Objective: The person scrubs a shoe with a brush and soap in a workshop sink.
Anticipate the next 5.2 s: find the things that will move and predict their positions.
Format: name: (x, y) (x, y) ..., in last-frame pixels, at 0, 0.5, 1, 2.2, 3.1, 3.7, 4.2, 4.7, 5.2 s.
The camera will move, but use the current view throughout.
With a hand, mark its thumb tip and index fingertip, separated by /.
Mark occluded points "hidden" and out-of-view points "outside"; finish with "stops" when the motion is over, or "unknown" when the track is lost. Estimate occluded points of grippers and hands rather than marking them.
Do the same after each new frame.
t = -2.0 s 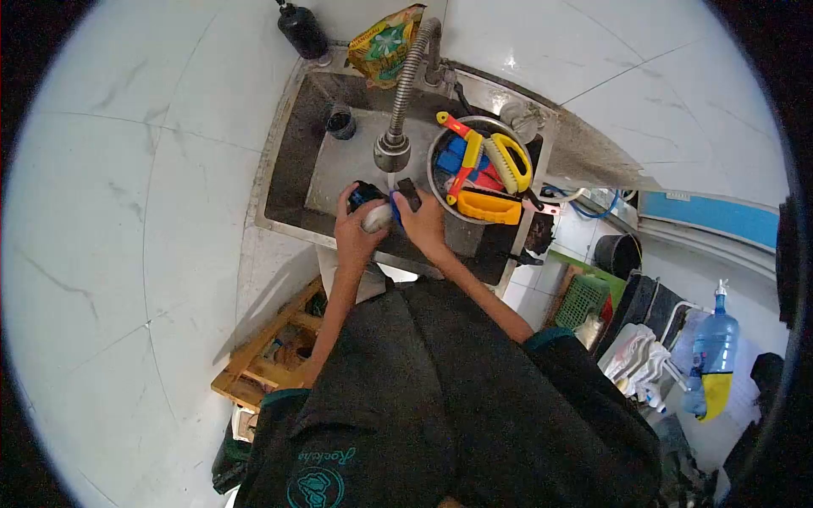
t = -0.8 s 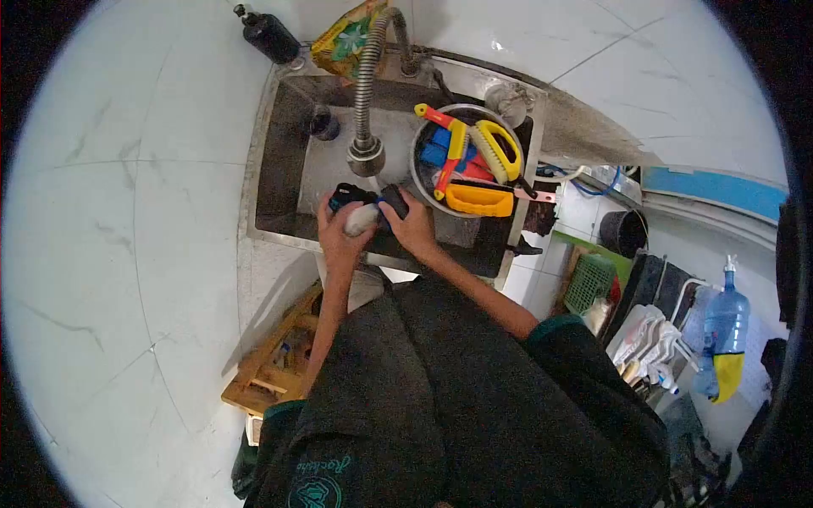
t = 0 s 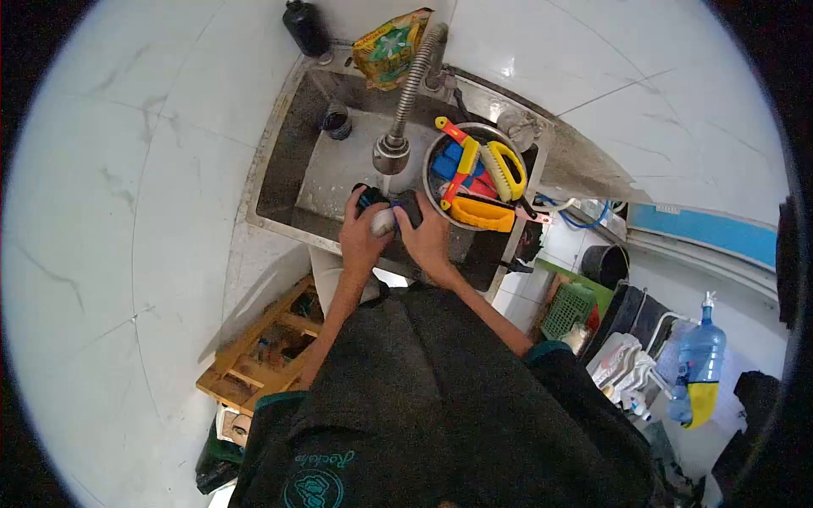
dark sneaker with a cream sole: (379, 215) (372, 221) (373, 193) (370, 207) (383, 215) (436, 199) (445, 218) (447, 218) (447, 212)
black scrub brush with blue bristles: (406, 207) (395, 218) (420, 225) (455, 241) (451, 240) (466, 253) hidden hidden hidden
left hand: (389, 229)/(383, 204) (384, 236)/(378, 211) (382, 206)/(371, 179) (334, 179)/(331, 174) (308, 213)/(331, 201) (388, 237)/(402, 214) (397, 262)/(417, 234) (397, 273)/(418, 234) (397, 271)/(419, 227)
right hand: (398, 207)/(417, 187) (387, 218)/(402, 200) (415, 218)/(426, 211) (455, 230)/(462, 232) (440, 235)/(449, 220) (452, 256)/(464, 229) (452, 281)/(459, 251) stops

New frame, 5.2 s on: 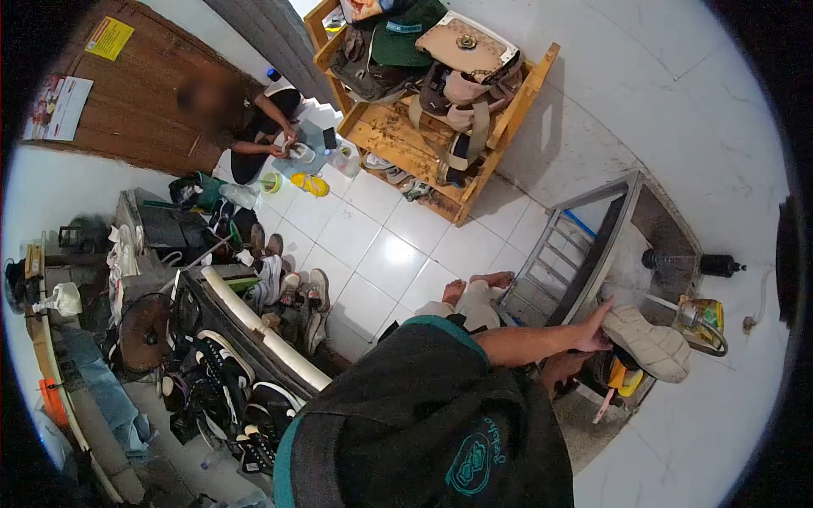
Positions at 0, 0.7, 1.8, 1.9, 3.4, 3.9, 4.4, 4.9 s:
dark sneaker with a cream sole: (645, 343) (650, 344) (652, 347) (652, 346) (640, 278) (650, 296) (648, 289) (659, 262)
black scrub brush with blue bristles: hidden hidden hidden hidden (658, 448) hidden hidden (694, 440)
left hand: (611, 296)/(622, 317) (616, 301)/(627, 321) (622, 310)/(629, 327) (622, 310)/(628, 327) (661, 246)/(661, 231) (675, 275)/(674, 265) (666, 278)/(671, 265) (669, 258)/(675, 249)
right hand: (574, 339)/(591, 345) (574, 340)/(592, 345) (572, 342)/(590, 346) (571, 343)/(590, 346) (664, 444)/(669, 459) unknown

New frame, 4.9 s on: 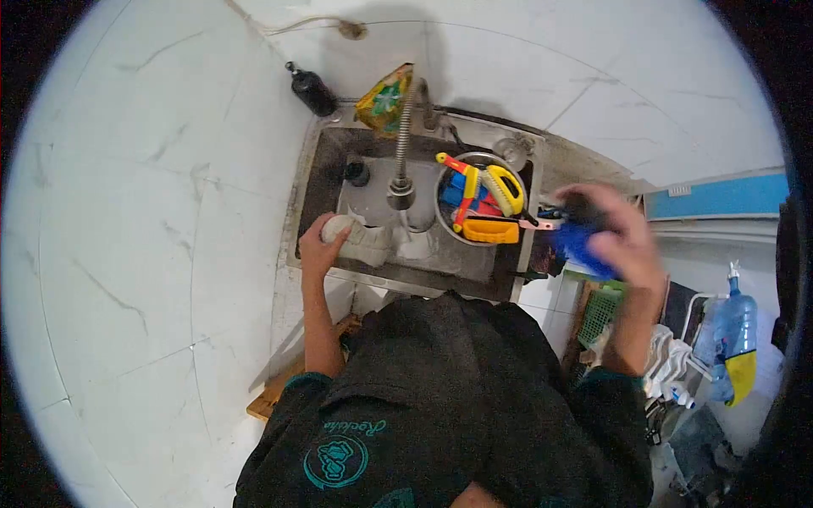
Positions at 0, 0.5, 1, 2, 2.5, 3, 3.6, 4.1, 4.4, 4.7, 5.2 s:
dark sneaker with a cream sole: (360, 240) (335, 239) (326, 236) (323, 234) (325, 235) (327, 236) (342, 243) (345, 248) (350, 247) (365, 241) (352, 247)
black scrub brush with blue bristles: (583, 236) (314, 166) (306, 92) (308, 73) (310, 72) (310, 112) (361, 240) (353, 240) (365, 220) (335, 240) (368, 227)
left hand: (348, 230)/(333, 216) (333, 239)/(322, 223) (327, 236)/(318, 220) (327, 235)/(320, 219) (327, 236)/(319, 219) (326, 238)/(319, 220) (342, 266)/(333, 228) (355, 258)/(345, 234) (358, 259)/(345, 234) (347, 252)/(340, 242) (357, 261)/(344, 232)
right hand: (590, 247)/(569, 190) (316, 145)/(306, 161) (293, 79)/(322, 88) (289, 65)/(329, 73) (288, 66)/(330, 74) (311, 94)/(315, 105) (357, 222)/(360, 226) (349, 244)/(356, 220) (348, 239)/(357, 215) (340, 233)/(348, 210) (359, 245)/(366, 237)

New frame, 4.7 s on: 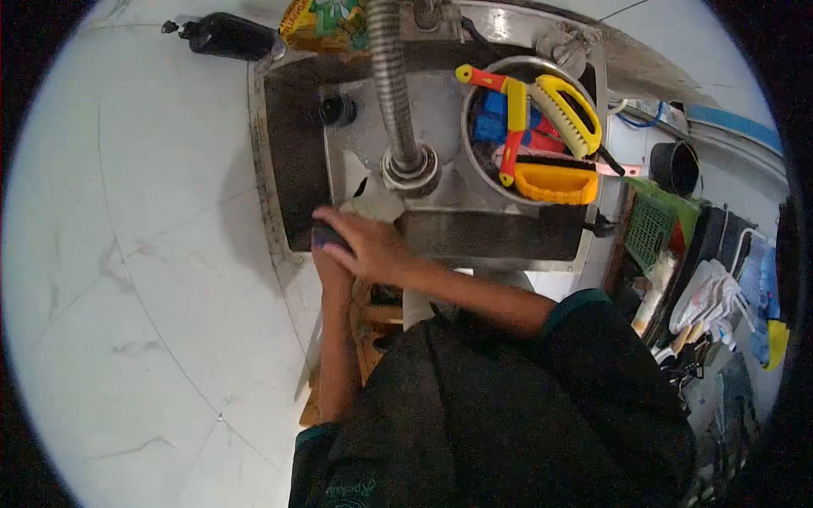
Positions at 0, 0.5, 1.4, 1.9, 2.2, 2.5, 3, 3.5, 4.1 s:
dark sneaker with a cream sole: (372, 207) (357, 224) (339, 241) (351, 223) (338, 223) (344, 222) (337, 224) (347, 222) (343, 221)
black scrub brush with blue bristles: (328, 236) (371, 185) (345, 218) (371, 178) (353, 186) (355, 195) (357, 208) (357, 184) (361, 214)
left hand: (352, 229)/(338, 219) (369, 240)/(339, 209) (359, 238)/(329, 215) (361, 238)/(334, 211) (357, 234)/(326, 205) (359, 233)/(330, 205) (354, 233)/(324, 208) (360, 237)/(330, 209) (370, 229)/(340, 201)
right hand: (332, 223)/(333, 186) (366, 216)/(372, 198) (347, 214)/(348, 178) (357, 207)/(359, 178) (353, 205)/(353, 176) (366, 206)/(368, 180) (361, 213)/(365, 176) (360, 200)/(363, 163) (356, 221)/(358, 180)

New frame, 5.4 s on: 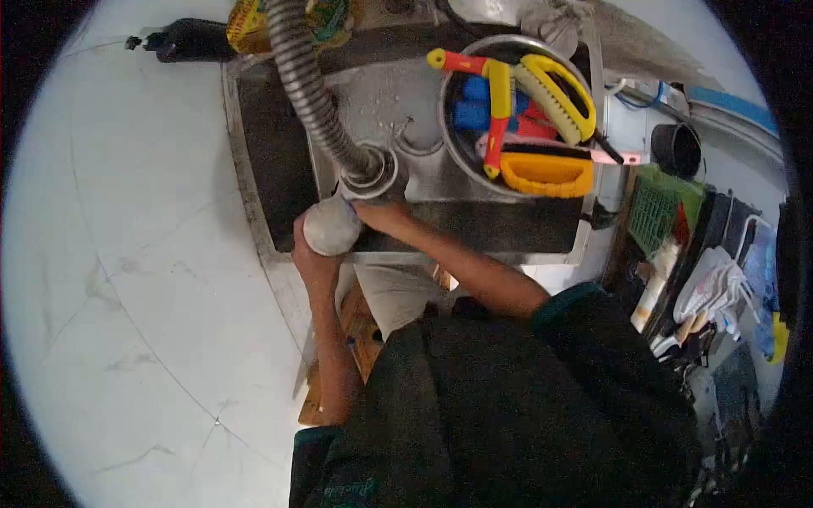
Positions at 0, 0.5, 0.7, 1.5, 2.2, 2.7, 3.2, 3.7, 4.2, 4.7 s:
dark sneaker with a cream sole: (333, 224) (349, 222) (351, 225) (315, 194) (352, 225) (351, 220) (350, 229) (366, 222) (345, 226) (343, 219)
black scrub brush with blue bristles: (351, 204) (370, 147) (387, 143) (316, 137) (342, 160) (363, 196) (353, 219) (370, 198) (367, 200) (363, 205)
left hand: (352, 235)/(317, 214) (357, 234)/(326, 211) (362, 236)/(319, 224) (328, 213)/(250, 195) (359, 258)/(335, 206) (373, 222)/(341, 195) (369, 222)/(342, 203) (386, 225)/(351, 205) (368, 227)/(334, 205) (373, 238)/(329, 200)
right hand: (352, 206)/(359, 183) (358, 157)/(374, 144) (372, 145)/(384, 145) (317, 131)/(325, 124) (343, 153)/(346, 147) (353, 219)/(363, 180) (343, 231)/(346, 190) (361, 215)/(369, 171) (359, 203)/(373, 173) (358, 210)/(366, 179)

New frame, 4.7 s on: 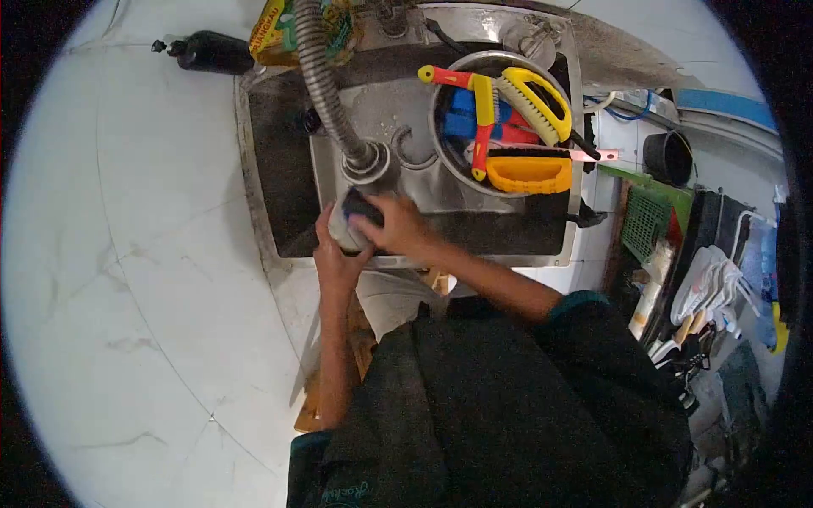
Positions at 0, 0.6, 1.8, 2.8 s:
right hand: (357, 214)/(365, 186) (353, 235)/(356, 202) (355, 200)/(365, 180) (366, 214)/(377, 194)

